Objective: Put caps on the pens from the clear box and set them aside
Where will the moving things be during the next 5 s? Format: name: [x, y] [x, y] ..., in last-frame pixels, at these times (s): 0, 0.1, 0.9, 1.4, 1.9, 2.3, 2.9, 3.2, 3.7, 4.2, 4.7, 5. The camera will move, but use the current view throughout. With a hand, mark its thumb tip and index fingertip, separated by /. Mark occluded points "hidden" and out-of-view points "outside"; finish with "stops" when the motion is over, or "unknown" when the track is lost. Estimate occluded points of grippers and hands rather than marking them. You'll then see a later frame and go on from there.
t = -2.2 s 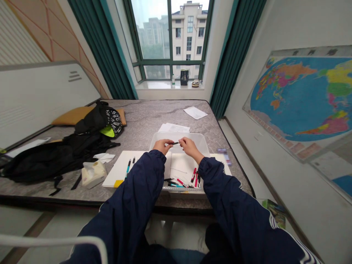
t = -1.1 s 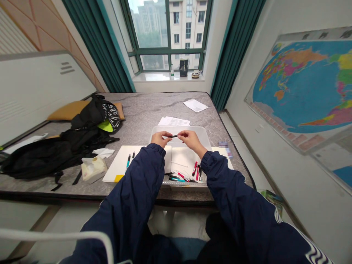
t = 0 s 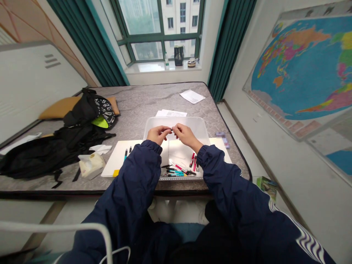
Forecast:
black pen: [169, 130] [170, 130] [170, 135] [167, 143] [168, 158] [165, 164] stops
black and clear pen: hidden hidden hidden hidden hidden hidden hidden hidden hidden [177, 157] [171, 146] [170, 146]
left hand: [171, 131]/[171, 129] [172, 131]/[171, 129] [172, 136]/[174, 135] [167, 145]/[172, 138] [165, 148]/[173, 142] [168, 146]/[172, 138] [168, 143]/[170, 137] [168, 144]/[171, 138] [168, 144]/[172, 139] [168, 145]/[173, 140] [173, 149]/[175, 143] [172, 148]/[172, 149]
right hand: [173, 128]/[174, 133] [173, 127]/[176, 135] [172, 130]/[174, 139] [168, 141]/[173, 148] [169, 158]/[173, 159] [170, 164]/[175, 160] [187, 172]/[185, 168] [187, 172]/[183, 167] [185, 170]/[182, 165] [179, 162]/[179, 157] [174, 152]/[175, 150] [173, 150]/[174, 149]

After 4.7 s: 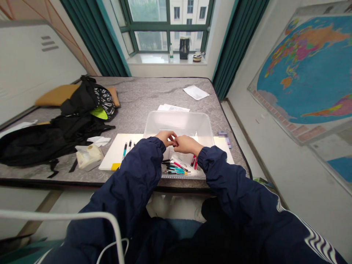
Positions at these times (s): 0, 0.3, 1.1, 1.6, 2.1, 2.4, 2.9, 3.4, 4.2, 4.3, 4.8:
black and clear pen: [173, 142] [172, 142] [171, 137] [174, 133] [171, 127] stops
left hand: [175, 145]/[177, 139] [174, 144]/[173, 145] [173, 138]/[176, 136] [172, 132]/[175, 131] [170, 129]/[173, 126] [170, 128]/[173, 123] [174, 128]/[174, 126] stops
right hand: [176, 148]/[177, 147] [175, 146]/[175, 146] [198, 158]/[196, 151] [181, 136]/[179, 137] [177, 128]/[177, 127] [178, 127]/[178, 127] [178, 127]/[177, 126] [177, 128]/[177, 127] [176, 125]/[180, 136] [177, 124]/[180, 135] [176, 126]/[178, 131]

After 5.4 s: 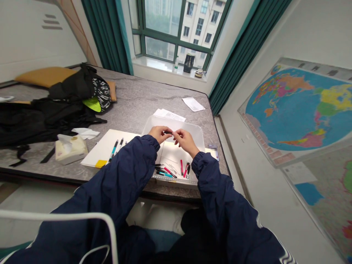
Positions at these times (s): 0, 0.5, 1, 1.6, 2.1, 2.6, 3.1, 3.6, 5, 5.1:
black and clear pen: [170, 133] [173, 134] [165, 158] [165, 156] [162, 162] [162, 162] [162, 162] [162, 162] hidden hidden
red pen barrel: [181, 167] [181, 167] [181, 167] [181, 167] [181, 167] [181, 167] [182, 168] [172, 141] [163, 149] [163, 149]
left hand: [172, 135]/[172, 133] [174, 137]/[174, 135] [163, 162]/[163, 160] [161, 160]/[161, 158] [167, 150]/[165, 149] [167, 149]/[164, 150] [167, 150]/[164, 151] [173, 143]/[170, 141] [161, 155]/[160, 153] [160, 156]/[159, 153]
right hand: [174, 133]/[174, 137] [176, 133]/[175, 141] [170, 159]/[175, 163] [172, 160]/[176, 164] [172, 154]/[175, 155] [179, 162]/[181, 156] [181, 162]/[181, 156] [175, 138]/[177, 139] [170, 165]/[170, 163] [170, 165]/[168, 161]

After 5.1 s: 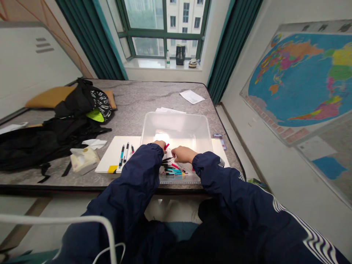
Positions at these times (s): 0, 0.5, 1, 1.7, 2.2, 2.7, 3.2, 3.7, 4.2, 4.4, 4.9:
red pen barrel: [166, 147] [166, 149] [177, 163] [177, 163] [177, 163] [177, 163] [177, 163] [177, 163] [177, 163] [177, 163] hidden
left hand: [165, 153]/[164, 151] [165, 153]/[165, 145] [172, 139]/[170, 135] [171, 137]/[172, 135] [170, 142]/[169, 136] stops
right hand: [176, 161]/[174, 157] [173, 157]/[173, 156] [174, 142]/[174, 140] [182, 160]/[180, 161] [176, 137]/[174, 137] [175, 137]/[171, 137] [175, 138]/[171, 138] [174, 137]/[171, 135] [179, 155]/[178, 153] [176, 155]/[176, 154] [176, 157]/[176, 157]

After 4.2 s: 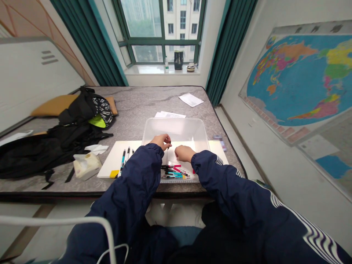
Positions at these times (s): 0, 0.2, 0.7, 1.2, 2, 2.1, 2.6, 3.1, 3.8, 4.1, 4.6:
red pen barrel: [177, 166] [177, 166] hidden hidden hidden hidden [174, 166] [171, 155] [172, 144] stops
thin pen refill: hidden hidden hidden [177, 132] [172, 137] [172, 138] [165, 134] hidden hidden hidden hidden
left hand: [170, 146]/[169, 142] [170, 145]/[169, 142] [170, 145]/[168, 142] [169, 146]/[168, 143] [170, 145]/[169, 142] [170, 145]/[169, 142] [164, 140]/[167, 141] [168, 143]/[173, 143] [174, 147]/[175, 143] stops
right hand: [179, 158]/[178, 156] [176, 159]/[177, 157] [177, 160]/[176, 160] [175, 132]/[177, 132] [171, 137]/[173, 135] [172, 136]/[173, 134] [174, 167]/[177, 163] [173, 160]/[172, 158] [174, 142]/[173, 146] [175, 155]/[175, 156] [183, 171]/[177, 169]

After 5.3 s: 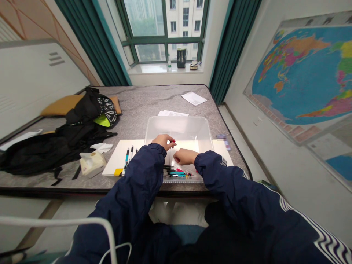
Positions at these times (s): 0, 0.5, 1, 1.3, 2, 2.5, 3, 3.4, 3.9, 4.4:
right hand: [182, 162]/[179, 163] [181, 165]/[175, 163] [178, 166]/[173, 167] [178, 166]/[173, 166] [179, 143]/[177, 145] [174, 143]/[173, 143] [174, 141]/[174, 141] [168, 167]/[166, 167] [165, 170]/[166, 171] [166, 167]/[167, 167]

